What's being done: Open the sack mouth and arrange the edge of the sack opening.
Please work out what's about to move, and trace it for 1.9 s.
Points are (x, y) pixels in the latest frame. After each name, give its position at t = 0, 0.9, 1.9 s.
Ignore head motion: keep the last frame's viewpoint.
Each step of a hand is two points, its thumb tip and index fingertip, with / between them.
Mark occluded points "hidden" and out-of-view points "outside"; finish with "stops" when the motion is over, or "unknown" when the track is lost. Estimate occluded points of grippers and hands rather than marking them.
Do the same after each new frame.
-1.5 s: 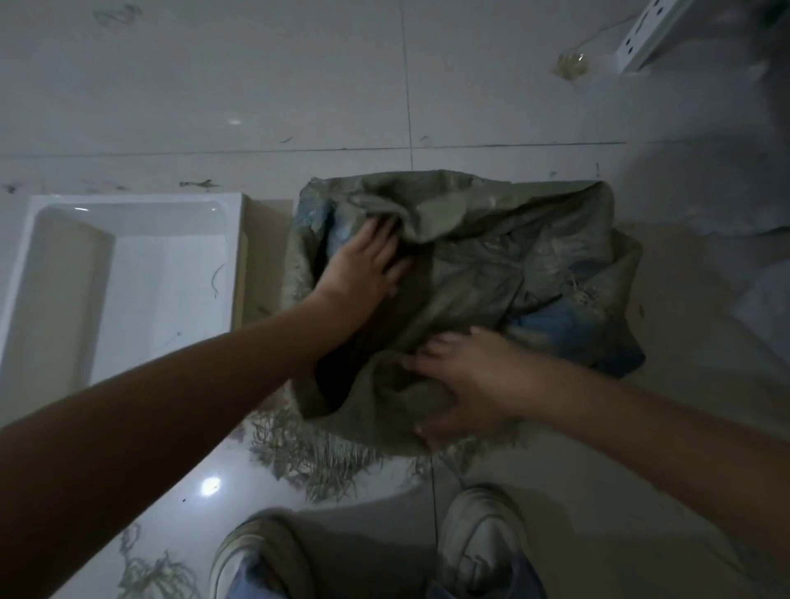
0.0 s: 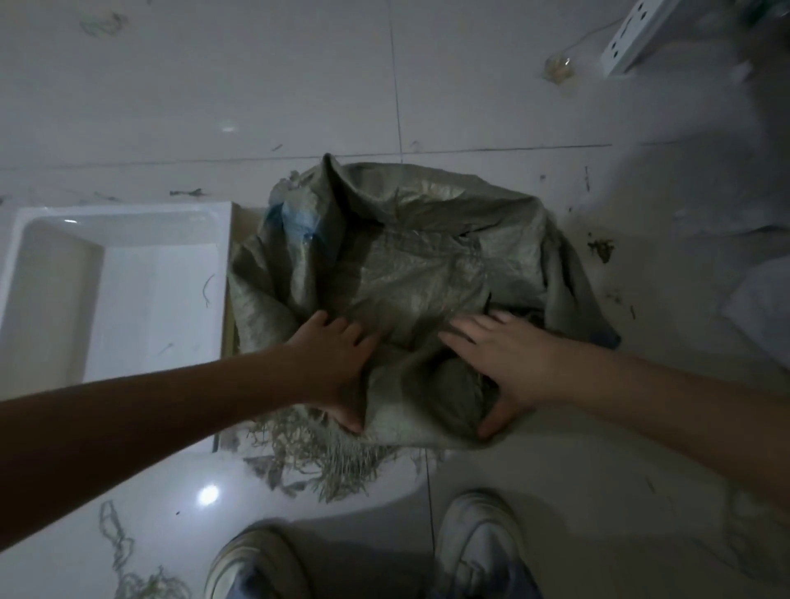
green woven sack: (413, 303) (431, 310) (425, 342)
left hand: (367, 422)/(384, 326) (326, 440)/(365, 394) (370, 352)/(372, 335)
right hand: (477, 427)/(440, 323) (548, 385)/(526, 368) (443, 306)/(433, 292)

